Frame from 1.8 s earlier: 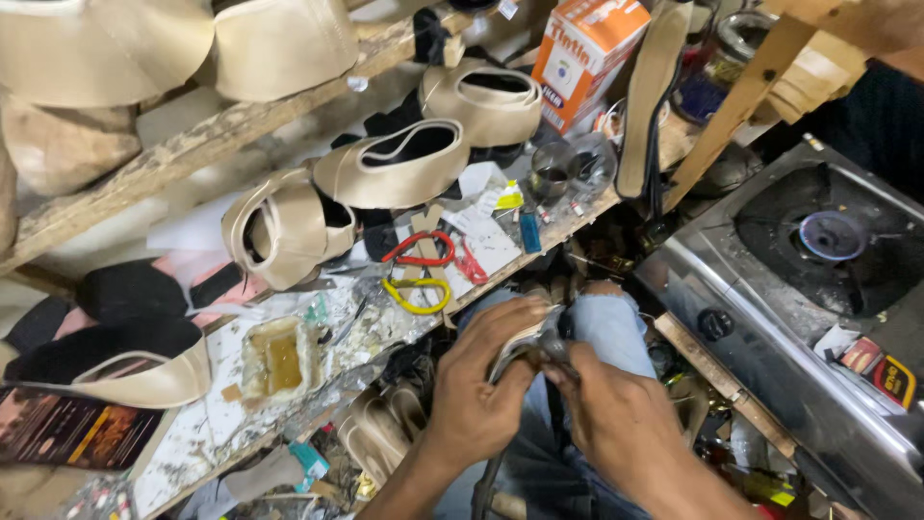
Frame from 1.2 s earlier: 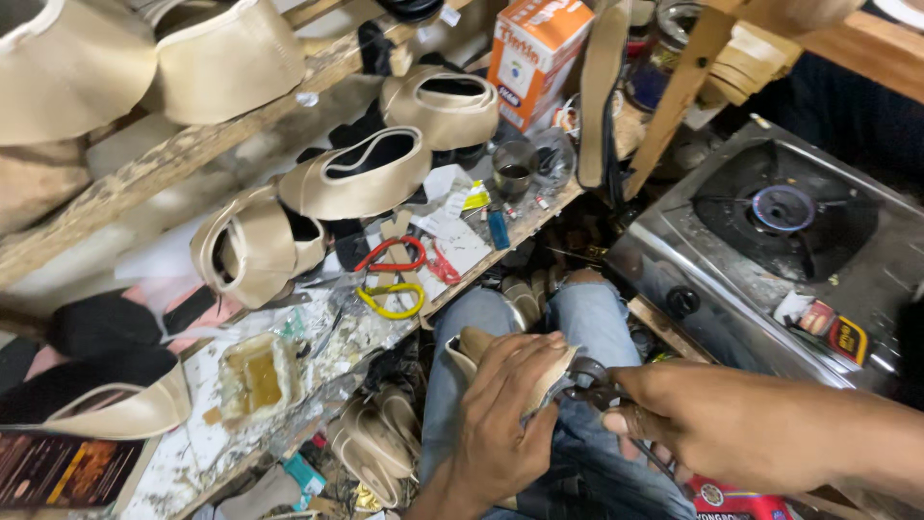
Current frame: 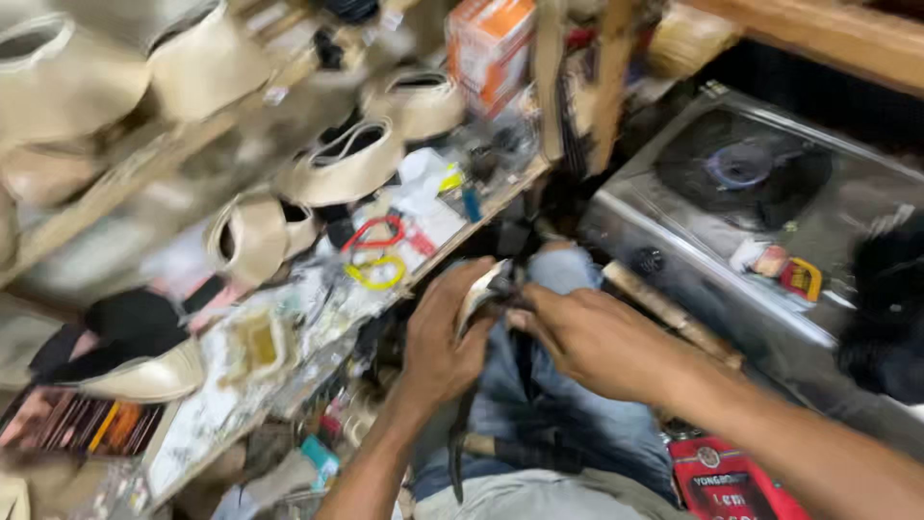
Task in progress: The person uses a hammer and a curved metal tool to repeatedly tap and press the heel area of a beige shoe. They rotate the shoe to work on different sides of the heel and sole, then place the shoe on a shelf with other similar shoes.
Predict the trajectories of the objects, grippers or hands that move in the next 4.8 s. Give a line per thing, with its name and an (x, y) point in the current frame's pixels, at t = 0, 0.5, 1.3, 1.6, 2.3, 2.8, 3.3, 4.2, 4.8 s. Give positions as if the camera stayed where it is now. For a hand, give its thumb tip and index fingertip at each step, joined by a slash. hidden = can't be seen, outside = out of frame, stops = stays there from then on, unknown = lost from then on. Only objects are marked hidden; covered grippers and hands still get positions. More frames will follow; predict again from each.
beige shoe on a last: (481, 296) (473, 313) (498, 316) (524, 327) (451, 320) (462, 294) (562, 315) (553, 311) (550, 322)
dark metal lasting pliers: (508, 293) (499, 322) (525, 339) (537, 328) (523, 357) hidden hidden hidden hidden
cobbler's hammer with long curved head: (479, 448) (479, 448) (479, 448) (479, 448) (479, 448) (482, 450) (667, 303) (609, 292) (611, 319)
left hand: (494, 310)/(488, 268) (472, 308)/(484, 283) (492, 321)/(501, 296) (523, 336)/(526, 301) (443, 295)/(439, 268) (438, 230)/(433, 222) (569, 253)/(568, 245) (576, 288)/(571, 246) (562, 298)/(559, 263)
right hand: (517, 335)/(522, 324) (506, 349)/(513, 326) (522, 358)/(508, 371) (595, 387)/(579, 349) (544, 402)/(532, 346) (510, 479)/(507, 449) (688, 305)/(649, 295) (608, 323)/(616, 328) (602, 329)/(596, 315)

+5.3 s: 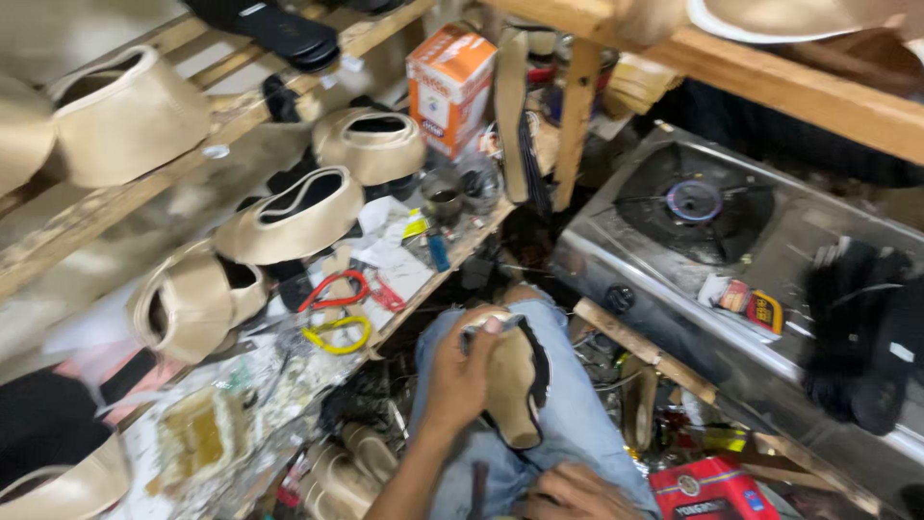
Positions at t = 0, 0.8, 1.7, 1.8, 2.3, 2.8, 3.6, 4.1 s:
beige shoe on a last: (510, 378) (467, 382) (444, 307) (457, 304) (461, 309) (459, 304) (468, 309) (460, 322)
cobbler's hammer with long curved head: (484, 498) hidden hidden hidden hidden hidden hidden (574, 343)
left hand: (496, 317)/(506, 312) (480, 378)/(478, 364) (451, 300)/(448, 285) (467, 304)/(458, 282) (477, 309)/(466, 281) (478, 308)/(463, 293) (466, 303)/(458, 290) (472, 325)/(463, 307)
right hand: outside/(538, 505) (426, 270)/(423, 261) (518, 319)/(512, 307) (511, 307)/(511, 298) (487, 312)/(491, 295) (508, 321)/(511, 303) (514, 421)/(515, 396) (533, 351)/(540, 315)

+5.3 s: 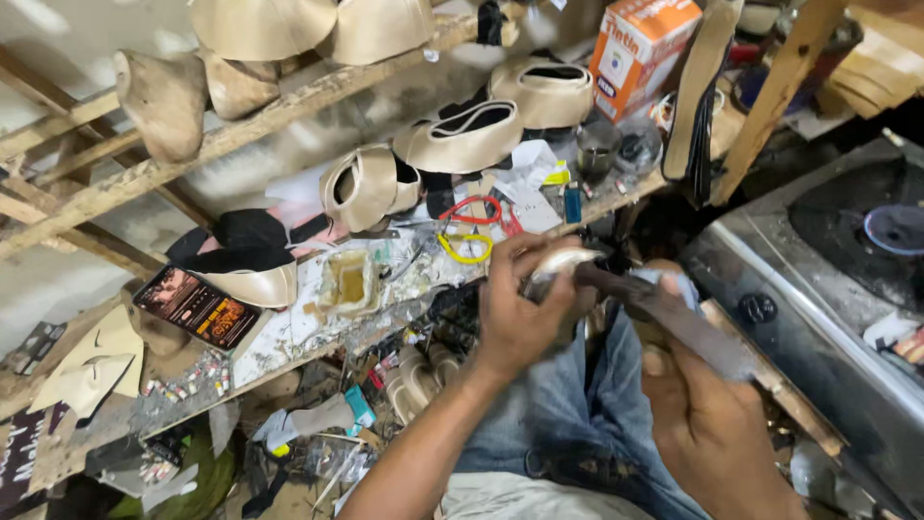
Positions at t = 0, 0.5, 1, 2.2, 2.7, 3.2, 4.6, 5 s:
beige shoe on a last: (560, 272) (547, 294) (620, 292) (580, 227) (602, 153) (671, 356) (728, 312) (594, 376)
cobbler's hammer with long curved head: (664, 321) (528, 454) stops
left hand: (572, 273)/(546, 240) (483, 239)/(500, 216) (513, 299)/(533, 257) (499, 235)/(496, 208) (511, 183)/(504, 145) (583, 282)/(571, 209) (642, 287)/(656, 280) (565, 329)/(592, 328)
right hand: (646, 370)/(661, 309) (646, 379)/(613, 357) (735, 309)/(726, 274) (687, 186)/(651, 209) (718, 103)/(684, 109) (716, 396)/(717, 338) (771, 359)/(801, 332) (655, 349)/(620, 335)

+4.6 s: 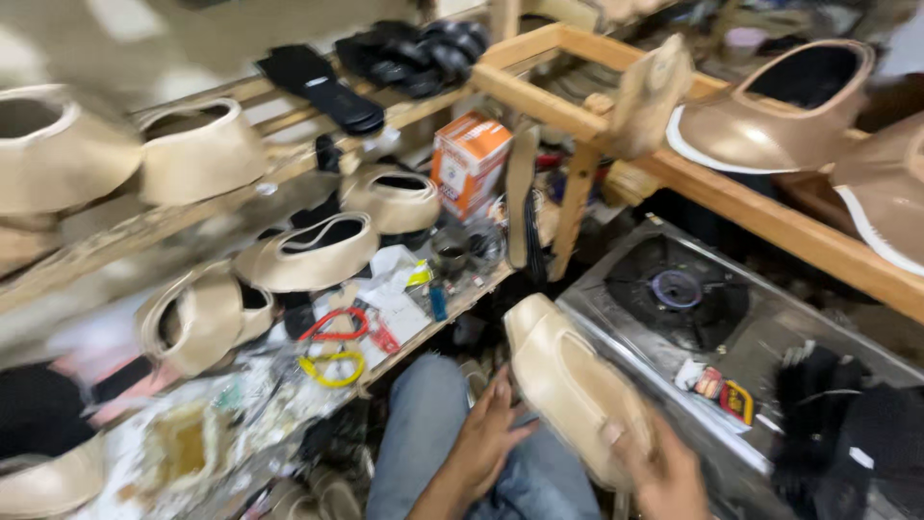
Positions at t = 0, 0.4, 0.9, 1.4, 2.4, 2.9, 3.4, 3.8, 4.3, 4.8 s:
beige shoe on a last: (575, 387) (473, 487) (471, 500) (464, 467) (419, 453) (406, 458) (429, 433) (419, 437) (421, 435) (417, 442)
dark metal lasting pliers: hidden hidden hidden hidden hidden outside (478, 450) (470, 410) (444, 407) (441, 408)
left hand: (502, 381)/(513, 368) (437, 446)/(464, 434) (424, 466)/(453, 463) (424, 470)/(433, 460) (417, 439)/(407, 410) (409, 427)/(401, 390) (434, 423)/(426, 384) (453, 436)/(437, 387) (424, 421)/(420, 380) (425, 397)/(429, 383)
right hand: (614, 427)/(630, 393) (523, 443)/(492, 432) (522, 458)/(503, 446) (511, 412)/(502, 369) outside outside (473, 469)/(484, 440) (493, 430)/(509, 427) (467, 419)/(467, 409) (480, 421)/(466, 409)

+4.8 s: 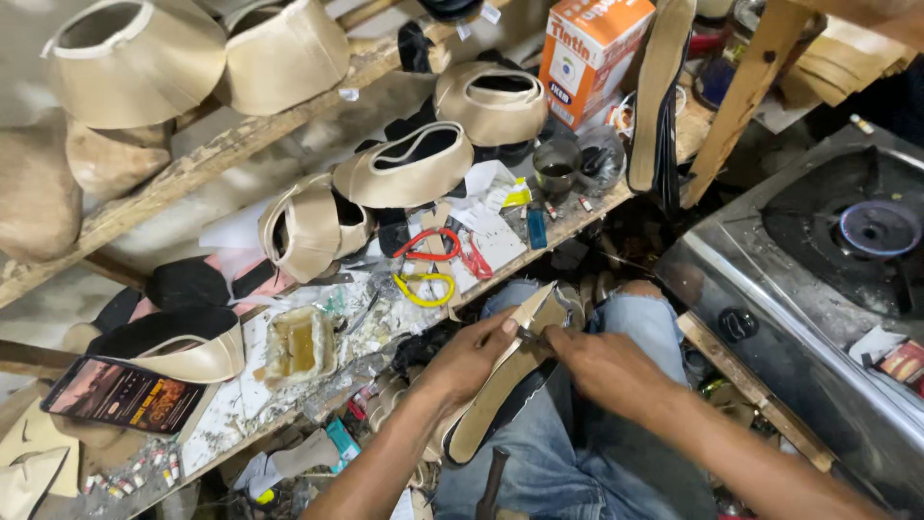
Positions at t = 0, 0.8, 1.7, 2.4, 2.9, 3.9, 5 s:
beige shoe on a last: (508, 368) (486, 340) (526, 324) (528, 316) (522, 317) (517, 340) (530, 309)
dark metal lasting pliers: (536, 339) (513, 376) (536, 358) (512, 359) (512, 356) (563, 472) hidden
left hand: (519, 326)/(525, 311) (455, 374)/(434, 319) (497, 378)/(487, 336) (484, 367)/(502, 320) (486, 349)/(490, 305) (478, 399)/(473, 339) (476, 309)/(513, 251)
right hand: (578, 357)/(564, 343) (514, 404)/(527, 397) (538, 381)/(564, 385) (545, 377)/(537, 359) (519, 379)/(519, 368) (576, 412)/(610, 303) (566, 331)/(577, 303)

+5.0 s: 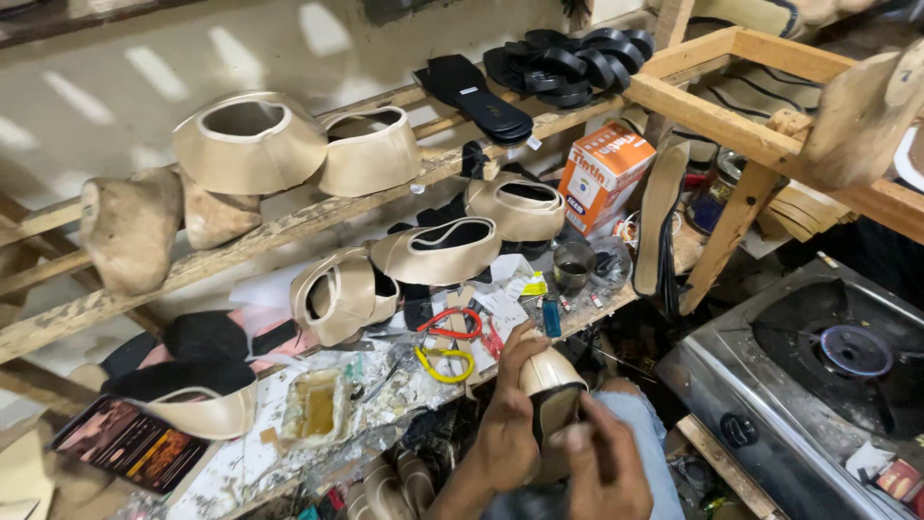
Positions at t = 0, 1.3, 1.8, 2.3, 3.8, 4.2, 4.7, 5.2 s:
beige shoe on a last: (552, 397) (623, 436) (628, 470) (602, 424) (762, 410) outside (801, 457) (593, 417)
left hand: (511, 391)/(540, 341) (635, 480)/(613, 362) (626, 498)/(636, 389) (635, 467)/(577, 354) (597, 410)/(592, 372) (578, 403)/(591, 390) (634, 421)/(621, 377) (599, 354)/(586, 329)
right hand: (582, 424)/(591, 397) (638, 484)/(629, 412) outside/(628, 448) (619, 448)/(625, 389) (785, 458)/(798, 437) outside (853, 442)/(838, 411) outside

